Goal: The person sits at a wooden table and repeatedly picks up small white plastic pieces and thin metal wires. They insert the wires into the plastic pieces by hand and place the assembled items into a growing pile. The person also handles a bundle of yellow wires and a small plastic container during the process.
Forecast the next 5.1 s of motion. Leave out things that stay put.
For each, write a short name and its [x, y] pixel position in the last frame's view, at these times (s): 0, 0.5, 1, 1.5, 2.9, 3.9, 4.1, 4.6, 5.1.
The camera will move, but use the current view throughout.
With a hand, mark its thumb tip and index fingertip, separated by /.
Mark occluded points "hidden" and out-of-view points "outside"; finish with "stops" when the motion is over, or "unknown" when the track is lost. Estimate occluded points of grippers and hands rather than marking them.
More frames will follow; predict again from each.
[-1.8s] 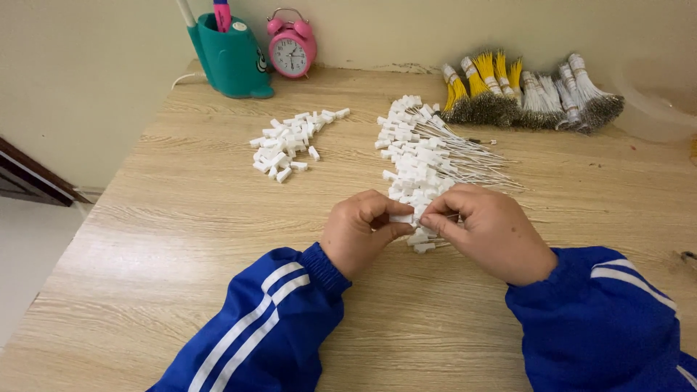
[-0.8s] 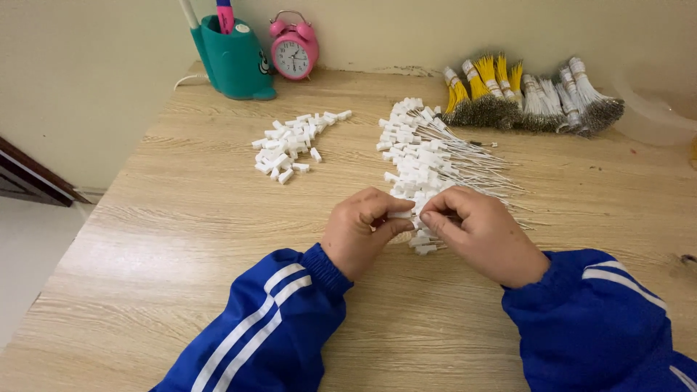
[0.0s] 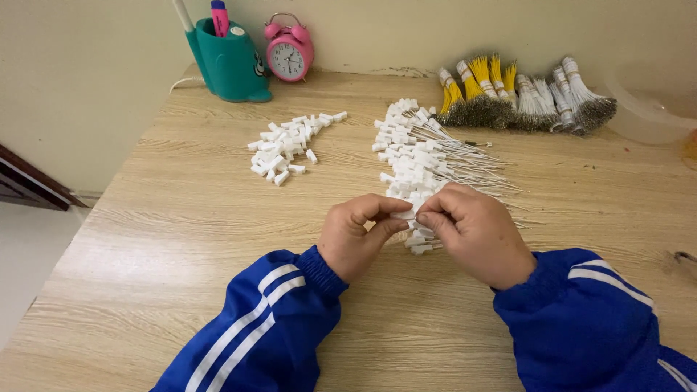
white plastic connector with wire: [404, 215] [434, 183] hidden hidden hidden hidden hidden hidden hidden
pile of white wires with connectors: [427, 166] [427, 166] [427, 166] [427, 166] [403, 200] [405, 245] [409, 256] stops
bundle of yellow wires: [474, 89] [474, 89] [474, 89] [474, 89] [474, 89] [469, 90] [467, 83] [466, 66] [445, 119]
white paper wrapper: [464, 71] [464, 71] [464, 71] [464, 71] [464, 71] [462, 68] [461, 63] [463, 46] [479, 78]
left hand: [410, 221]/[410, 203] [380, 200]/[381, 172] [363, 194]/[344, 171] [350, 159]/[334, 142] [362, 114]/[367, 99] [381, 131]/[393, 135] [380, 127]/[392, 132] [380, 131]/[389, 130] [409, 111]/[404, 93]
right hand: [423, 213]/[425, 222] [446, 183]/[447, 184] [435, 244]/[440, 190] [431, 250]/[455, 179] [369, 122]/[387, 107] [474, 67]/[470, 66] [448, 80]/[455, 83] [458, 64]/[466, 65] [452, 110]/[451, 104]

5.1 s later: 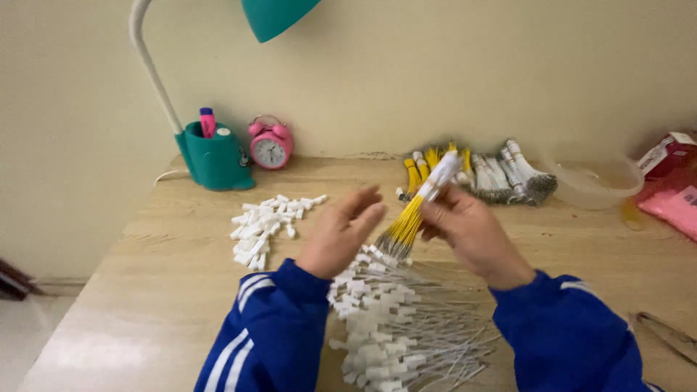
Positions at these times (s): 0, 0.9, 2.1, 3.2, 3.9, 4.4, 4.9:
bundle of yellow wires: [416, 209] [400, 243] [404, 227] [406, 238] [390, 237] [379, 223] [373, 228]
white paper wrapper: [440, 175] [414, 220] [413, 220] [421, 236] [405, 233] [391, 213] [386, 221]
thin rubber band: [432, 185] [407, 232] [409, 230] [439, 233] [452, 211] [445, 220] hidden
left hand: [384, 207]/[378, 188] [409, 248]/[405, 234] [393, 241]/[394, 220] [400, 246]/[405, 230] [387, 245]/[395, 230] [377, 234]/[385, 219] [376, 239]/[385, 223]
right hand: [421, 205]/[419, 198] [415, 239]/[418, 236] [418, 231]/[419, 236] [444, 217]/[437, 222] [464, 206]/[452, 209] [454, 224]/[453, 218] [628, 206]/[625, 220]

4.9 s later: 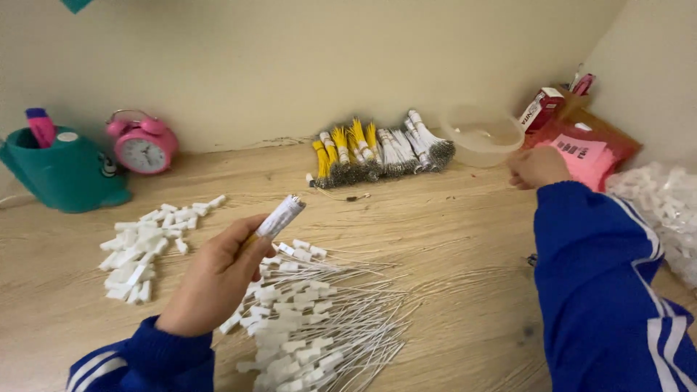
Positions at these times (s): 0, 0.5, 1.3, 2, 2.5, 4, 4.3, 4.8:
pile of white wires with connectors: [310, 321] [310, 321] [310, 321] [310, 321] [310, 321] [310, 321] [310, 321] [320, 338]
bundle of yellow wires: [267, 229] [270, 224] [285, 225] [228, 206] hidden [456, 234] [450, 237] [441, 237]
white paper wrapper: [280, 218] [282, 210] [303, 200] [315, 204] outside hidden hidden hidden
left hand: [265, 243]/[278, 221] [269, 239]/[283, 207] [283, 243]/[260, 188] [225, 227]/[207, 190] [219, 221]/[213, 207] outside outside [310, 262]/[307, 238]
right hand: [511, 160]/[511, 173] [511, 119]/[516, 121] [298, 216]/[305, 228] [316, 187]/[318, 178] outside [465, 249]/[478, 247] [451, 261]/[463, 227] [453, 221]/[464, 230]

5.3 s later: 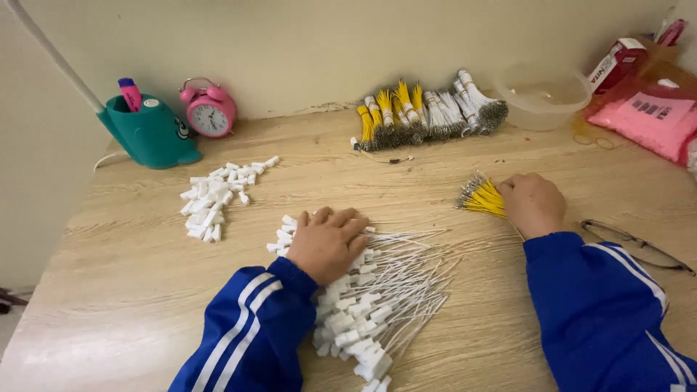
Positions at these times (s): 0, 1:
pile of white wires with connectors: [365, 296] [370, 313]
left hand: [370, 236]/[368, 223] [356, 249]/[357, 223]
right hand: [504, 181]/[506, 190] [477, 212]/[480, 210]

